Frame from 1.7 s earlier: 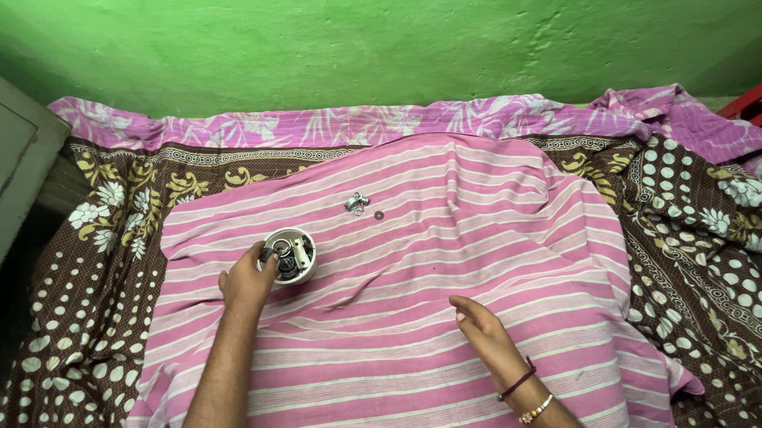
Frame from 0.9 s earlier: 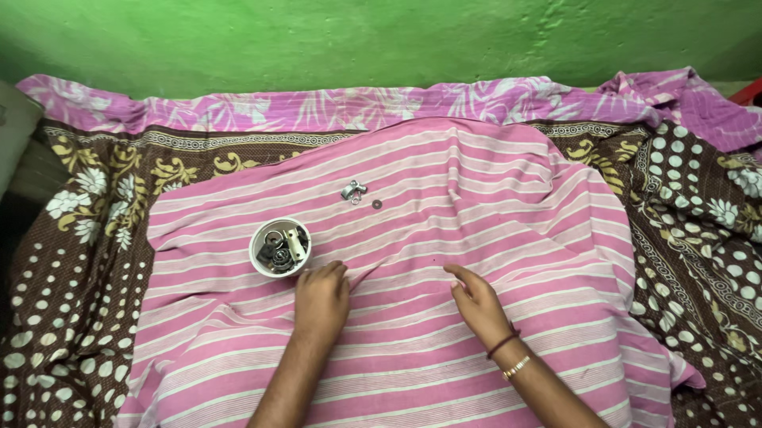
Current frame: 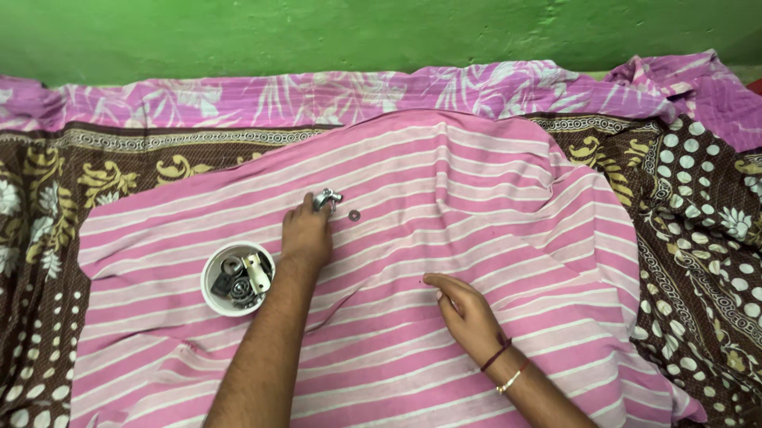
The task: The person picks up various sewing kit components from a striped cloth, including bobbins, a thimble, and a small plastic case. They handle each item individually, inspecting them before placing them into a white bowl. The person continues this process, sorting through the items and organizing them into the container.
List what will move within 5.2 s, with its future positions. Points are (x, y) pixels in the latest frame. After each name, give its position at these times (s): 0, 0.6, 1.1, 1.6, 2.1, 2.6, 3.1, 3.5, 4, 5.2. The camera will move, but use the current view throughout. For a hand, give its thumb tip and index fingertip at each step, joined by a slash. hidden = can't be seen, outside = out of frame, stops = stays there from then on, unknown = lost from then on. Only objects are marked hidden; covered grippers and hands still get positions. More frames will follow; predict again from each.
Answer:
curved metal band clamp: (319, 201) (365, 280) (451, 360) (469, 409) outside outside (455, 424) (451, 417) (450, 420) (432, 414)
left hand: (324, 227)/(329, 207) (359, 294)/(359, 270) (417, 405)/(438, 359) outside/(450, 390) outside/(448, 408) outside/(439, 396) (431, 425)/(430, 377) (425, 425)/(423, 380) (425, 422)/(419, 379) (442, 416)/(412, 361)
right hand: (440, 295)/(426, 279) (420, 310)/(408, 295) (459, 326)/(414, 341) (477, 352)/(414, 379) (475, 375)/(436, 375) (465, 407)/(425, 376) (442, 407)/(427, 346) (437, 406)/(427, 345) (436, 408)/(413, 367) (441, 395)/(417, 366)

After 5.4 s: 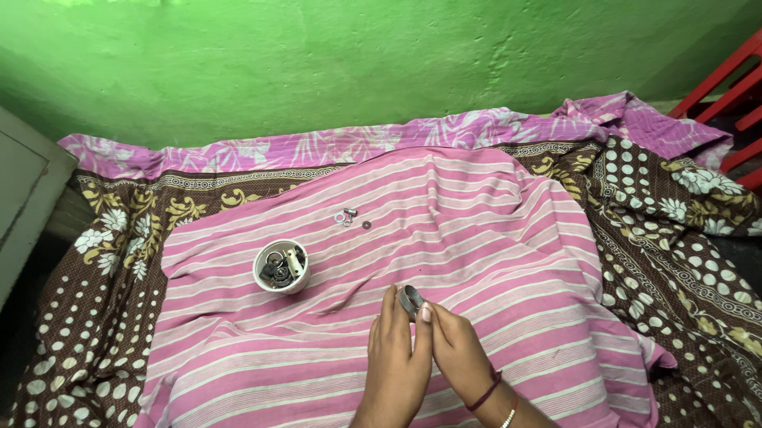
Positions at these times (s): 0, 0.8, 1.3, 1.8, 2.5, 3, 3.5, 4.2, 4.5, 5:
curved metal band clamp: (411, 300) (414, 301) (417, 300) (416, 301) (417, 312) (415, 311) (417, 310) (416, 303) (395, 298) (268, 272)
left hand: (424, 312)/(401, 289) (418, 315)/(404, 297) (418, 316)/(410, 304) (419, 317)/(397, 289) (417, 328)/(403, 297) (415, 321)/(407, 292) (418, 317)/(407, 284) (417, 326)/(402, 298) (394, 315)/(389, 294) (280, 279)/(266, 269)
right hand: (424, 307)/(410, 308) (418, 315)/(413, 291) (429, 317)/(423, 299) (429, 318)/(431, 276) (423, 330)/(421, 292) (418, 328)/(414, 294) (433, 309)/(411, 296) (446, 293)/(415, 287) (441, 294)/(423, 288) (437, 300)/(433, 282)

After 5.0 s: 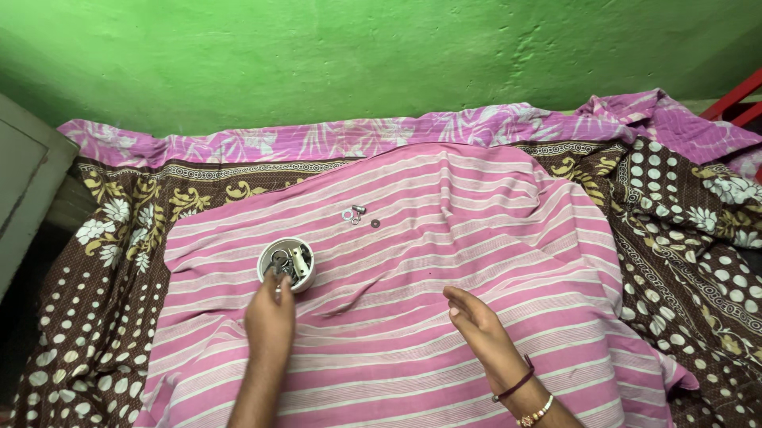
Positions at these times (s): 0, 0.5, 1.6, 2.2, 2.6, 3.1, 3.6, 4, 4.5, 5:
small dark washer: (375, 224) (375, 224) (375, 224) (380, 226) (390, 242) (408, 272) (434, 299) (430, 307) (429, 316) (397, 308)
left hand: (287, 281)/(273, 269) (280, 265)/(266, 254) (346, 269)/(345, 254) (382, 251)/(386, 231) (370, 247)/(373, 228) (393, 292)/(404, 280) (419, 333)/(427, 295) (416, 334)/(410, 300) (429, 330)/(419, 295) (417, 319)/(413, 295)
right hand: (452, 311)/(447, 290) (455, 311)/(450, 292) (442, 295)/(433, 281) (445, 304)/(434, 291) (446, 305)/(435, 290) (451, 276)/(432, 277) (466, 281)/(427, 286) (468, 284)/(429, 294) (466, 288)/(425, 298) (463, 297)/(424, 299)

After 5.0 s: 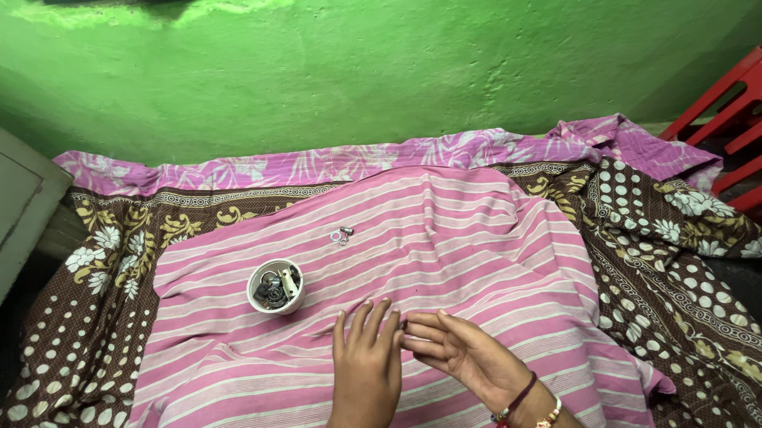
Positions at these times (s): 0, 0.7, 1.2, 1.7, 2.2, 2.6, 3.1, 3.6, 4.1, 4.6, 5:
small dark washer: (383, 327) (350, 320) (274, 291) hidden hidden hidden hidden hidden hidden hidden hidden
small shiny metal cylinder: (346, 229) (346, 229) (346, 229) (346, 229) (346, 229) (346, 229) (354, 225) (353, 225) (409, 267) (421, 305) (421, 326)
left hand: (401, 336)/(397, 314) (349, 326)/(353, 320) (277, 298)/(276, 298) (270, 286)/(268, 288) (330, 298)/(332, 288) (351, 283)/(352, 262) (361, 253)/(364, 234) (352, 252)/(358, 235) (412, 312)/(420, 288) (423, 335)/(410, 302) (432, 339)/(408, 304)
right hand: (443, 314)/(408, 318) (460, 297)/(442, 293) (468, 294)/(454, 292) (471, 295)/(459, 290) (445, 295)/(437, 288) (418, 290)/(411, 283) (413, 285)/(407, 274) (416, 288)/(408, 277) (424, 275)/(403, 286) (428, 283)/(395, 301) (434, 290)/(402, 306)

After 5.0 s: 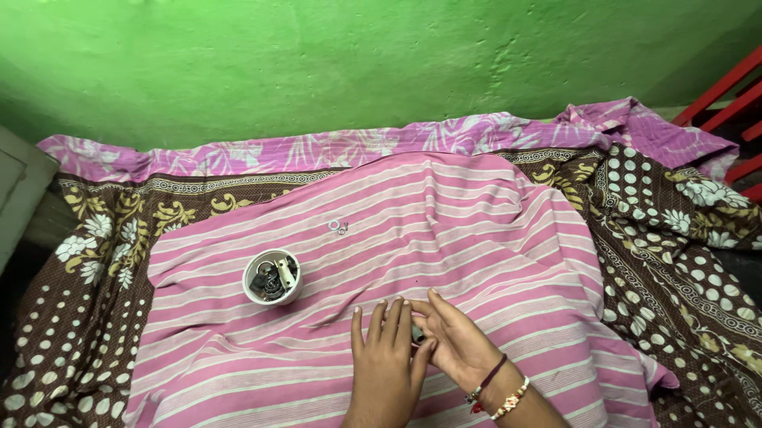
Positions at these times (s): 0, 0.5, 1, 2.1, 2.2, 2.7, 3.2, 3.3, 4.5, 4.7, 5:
small shiny metal cylinder: (417, 333) (409, 341) (413, 341) (418, 354) (419, 354) (399, 332) (296, 304) (268, 298) hidden hidden hidden
left hand: (429, 342)/(404, 305) (391, 341)/(404, 317) (406, 349)/(395, 310) (430, 354)/(415, 319) (431, 355)/(414, 319) (402, 341)/(391, 317) (306, 308)/(297, 299) (281, 293)/(271, 291) (346, 273)/(345, 262) (349, 262)/(344, 240) (350, 254)/(349, 233)
right hand: (432, 291)/(398, 306) (417, 317)/(388, 343) (425, 320)/(405, 345) (413, 346)/(385, 356) (417, 338)/(389, 349) (426, 324)/(399, 329) (430, 316)/(424, 305) (429, 312)/(423, 302) (420, 306)/(416, 295) stops

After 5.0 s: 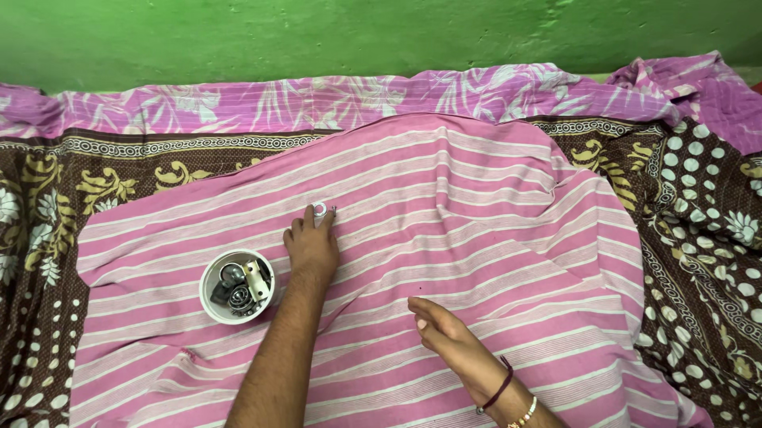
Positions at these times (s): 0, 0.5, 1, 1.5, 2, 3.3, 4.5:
flat silver washer: (318, 208) (353, 255) (421, 344) outside outside outside hidden
left hand: (331, 237)/(331, 211) (312, 242)/(312, 208) (398, 362)/(410, 325) (416, 421)/(408, 370) outside/(408, 396) (400, 407)/(403, 371) (218, 278)/(211, 268)
right hand: (419, 324)/(411, 304) (424, 324)/(417, 302) (432, 318)/(412, 301) (443, 387)/(407, 360) (441, 409)/(406, 381) (429, 407)/(395, 401) (429, 374)/(414, 345)

